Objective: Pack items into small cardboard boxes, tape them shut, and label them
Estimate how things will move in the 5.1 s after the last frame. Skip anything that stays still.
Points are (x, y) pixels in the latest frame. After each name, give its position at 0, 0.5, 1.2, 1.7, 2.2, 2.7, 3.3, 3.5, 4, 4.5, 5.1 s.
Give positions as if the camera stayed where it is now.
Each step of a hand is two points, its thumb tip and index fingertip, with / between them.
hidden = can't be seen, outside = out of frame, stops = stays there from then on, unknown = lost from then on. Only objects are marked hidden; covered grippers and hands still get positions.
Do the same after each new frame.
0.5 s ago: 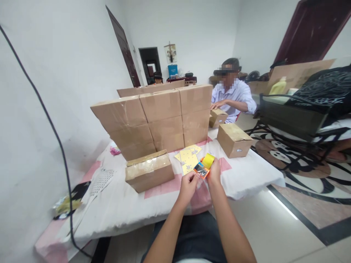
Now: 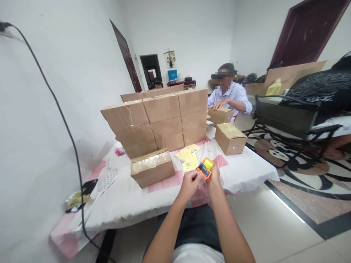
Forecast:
orange and blue tape dispenser: (205, 169) (202, 169) (215, 163) (217, 161) stops
strip of clear tape: hidden hidden (176, 172) (176, 173) (160, 171) (145, 178) (134, 165) (127, 166) (137, 164) (134, 167) (134, 164)
left hand: (202, 174)/(200, 182) (200, 175)/(197, 182) (176, 168)/(176, 167) (173, 172)/(174, 167) (162, 174)/(163, 169) (146, 181)/(148, 175) (124, 184)/(124, 183) (131, 173)/(124, 164) (136, 166)/(129, 159) (134, 172)/(138, 170) (135, 168)/(137, 164)
right hand: (210, 159)/(206, 163) (201, 166)/(202, 166) (222, 154)/(217, 160) (182, 162)/(183, 163) (159, 166)/(161, 170) (144, 175)/(147, 176) (135, 161)/(143, 164) (127, 162)/(133, 163) (138, 160)/(138, 162) (138, 162)/(139, 163) (138, 160)/(138, 157)

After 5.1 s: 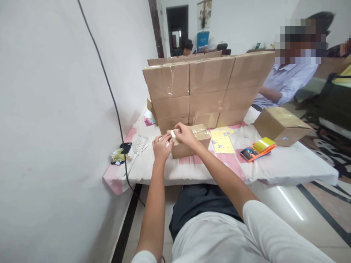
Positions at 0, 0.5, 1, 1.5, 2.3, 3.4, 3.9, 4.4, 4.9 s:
small cardboard box: (189, 141) (188, 140) (187, 140) (186, 140) (186, 140) (185, 141) stops
small sticker label: hidden hidden (211, 142) (209, 142) (204, 143) stops
right hand: (176, 133)/(175, 130) (217, 141)/(214, 139) (214, 140)/(210, 138) (211, 139)/(210, 140) (208, 143)/(204, 137) (209, 141)/(207, 142) (206, 144)/(206, 144) stops

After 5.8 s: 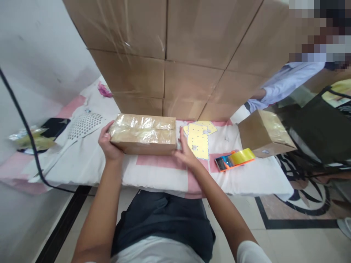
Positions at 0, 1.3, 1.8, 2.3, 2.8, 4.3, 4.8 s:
small cardboard box: (144, 134) hidden (256, 125) (254, 119) stops
small cardboard box: hidden (95, 72) (95, 72) (95, 72) hidden (127, 125) (131, 121)
left hand: (109, 135)/(114, 123) (110, 135)/(137, 133) (125, 134)/(143, 136) (116, 110)/(117, 109) unknown

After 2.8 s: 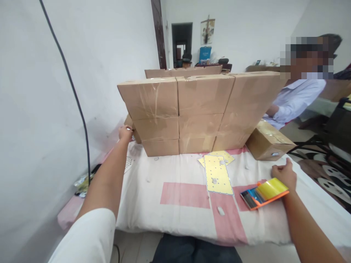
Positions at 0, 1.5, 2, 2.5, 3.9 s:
small cardboard box: hidden (155, 169) (158, 165) (158, 172) (164, 177)
right hand: (274, 166)/(288, 160) (172, 190)/(183, 158) (172, 189)/(182, 158) (172, 190)/(184, 157) (175, 190)/(178, 164)

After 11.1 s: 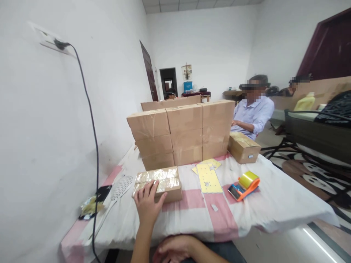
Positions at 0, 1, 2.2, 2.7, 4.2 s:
small cardboard box: (159, 186) (159, 185) (159, 181) (161, 181) (163, 180)
small sticker label: hidden hidden (211, 164) (193, 173) (196, 175)
left hand: (162, 191)/(158, 182) (163, 193)/(156, 183) (164, 189)/(157, 180) (165, 189)/(156, 180) (162, 184)/(160, 177)

